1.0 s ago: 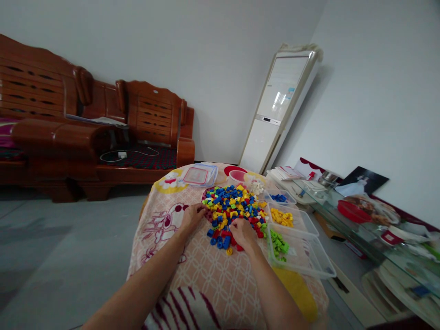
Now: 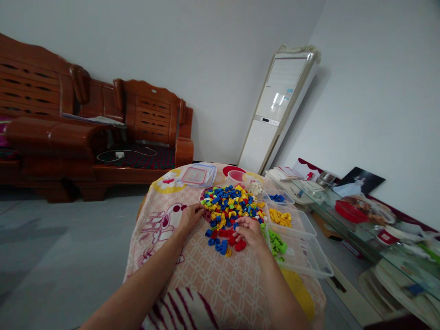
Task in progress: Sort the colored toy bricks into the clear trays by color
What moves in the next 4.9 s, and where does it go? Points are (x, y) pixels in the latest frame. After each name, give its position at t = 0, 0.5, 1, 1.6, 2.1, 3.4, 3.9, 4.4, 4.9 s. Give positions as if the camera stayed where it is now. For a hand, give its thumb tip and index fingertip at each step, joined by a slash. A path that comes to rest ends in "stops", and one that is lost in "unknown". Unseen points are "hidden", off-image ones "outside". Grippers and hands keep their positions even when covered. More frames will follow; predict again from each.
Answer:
small blue brick: (236, 225) (268, 207) hidden hidden hidden hidden hidden hidden hidden
small blue brick: hidden hidden hidden hidden hidden (252, 221) (264, 219) hidden hidden
right hand: (237, 229)/(236, 224) (270, 209)/(270, 205) (250, 221)/(246, 219) (228, 231)/(222, 226) (215, 227)/(209, 227) (251, 223)/(250, 218) (265, 221)/(262, 215) (261, 208)/(260, 205) (225, 227)/(218, 224)

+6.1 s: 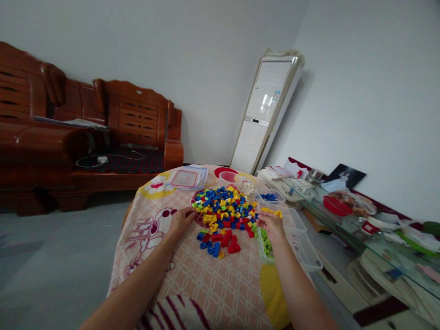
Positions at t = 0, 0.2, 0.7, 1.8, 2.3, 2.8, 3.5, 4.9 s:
small blue brick: (257, 216) (273, 193) hidden hidden hidden hidden hidden hidden
tiny yellow brick: hidden hidden hidden hidden (242, 221) (252, 214) hidden hidden
long blue brick: (217, 249) (217, 249) (217, 249) (217, 249) (217, 249) (217, 249) (217, 249) (226, 241)
bunch of red bricks: (231, 242) (231, 242) (231, 242) (231, 242) (231, 242) (231, 242) (229, 228) (229, 234)
right hand: (258, 213)/(260, 211) (272, 193)/(272, 189) (241, 226)/(237, 222) (211, 236)/(209, 233) (244, 221)/(244, 220) (258, 213)/(254, 210) (236, 234)/(231, 228) (233, 250)/(228, 243)

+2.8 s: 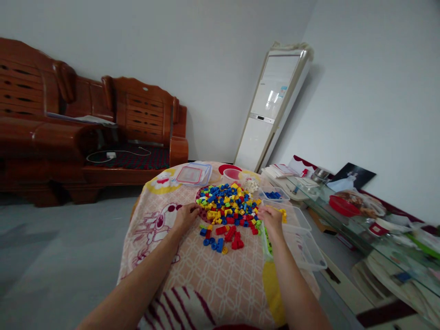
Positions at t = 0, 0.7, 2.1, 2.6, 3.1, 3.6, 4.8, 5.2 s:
small yellow brick: (225, 250) (225, 250) (225, 250) (225, 250) (242, 232) hidden hidden hidden
long blue brick: (220, 245) (220, 245) (230, 237) (226, 236) stops
bunch of red bricks: (234, 238) (234, 224) (235, 229) stops
right hand: (262, 210)/(259, 207) (240, 230)/(235, 224) (237, 246)/(232, 239) (235, 246)/(229, 240) (246, 234)/(242, 230) (235, 232)/(230, 226) (244, 222)/(243, 219) (249, 215)/(245, 212)

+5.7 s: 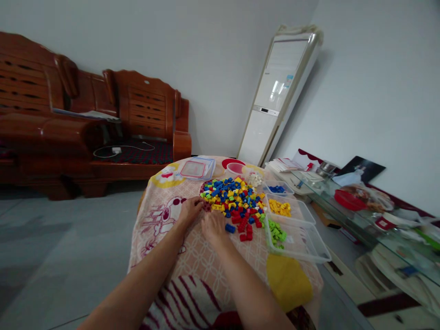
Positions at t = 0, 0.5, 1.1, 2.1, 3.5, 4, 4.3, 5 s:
small green brick: (216, 215) (226, 212) hidden hidden hidden hidden hidden hidden
long blue brick: (230, 228) (230, 228) (230, 228) (237, 223) (241, 248) (236, 221) (244, 222) hidden
right hand: (205, 218)/(206, 219) (224, 215)/(222, 215) (247, 229)/(242, 225) (241, 228)/(238, 222) (247, 247)/(243, 248) (241, 221)/(238, 218) (249, 221)/(246, 219) unknown

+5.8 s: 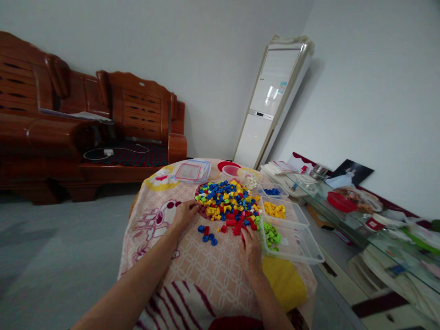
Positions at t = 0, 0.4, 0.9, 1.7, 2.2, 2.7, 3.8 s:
small blue brick: (201, 228) (201, 228) (204, 216) (227, 216) (230, 230) (275, 189) hidden
left hand: (198, 207)/(200, 207) (205, 216)/(206, 217) (206, 222)/(209, 218) (231, 216)/(231, 216) (234, 225)/(236, 221) (200, 205)/(198, 211) (201, 206)/(201, 209)
right hand: (244, 240)/(242, 229) (247, 239)/(244, 228) (248, 240)/(244, 228) (248, 239)/(246, 226) (232, 232)/(228, 227) (271, 194)/(272, 188) (222, 241)/(217, 237)

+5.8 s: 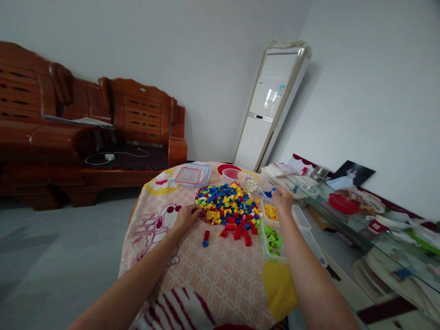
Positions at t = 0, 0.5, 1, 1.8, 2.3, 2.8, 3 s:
small blue brick: (206, 244) (206, 243) (219, 241) hidden hidden hidden hidden
tiny yellow brick: (219, 236) hidden hidden hidden hidden (254, 214) (267, 209)
right hand: (270, 192)/(270, 188) (205, 242)/(208, 245) (218, 245)/(214, 239) (223, 235)/(219, 233) (225, 241)/(223, 244) (255, 217)/(254, 216) (267, 214)/(265, 209)

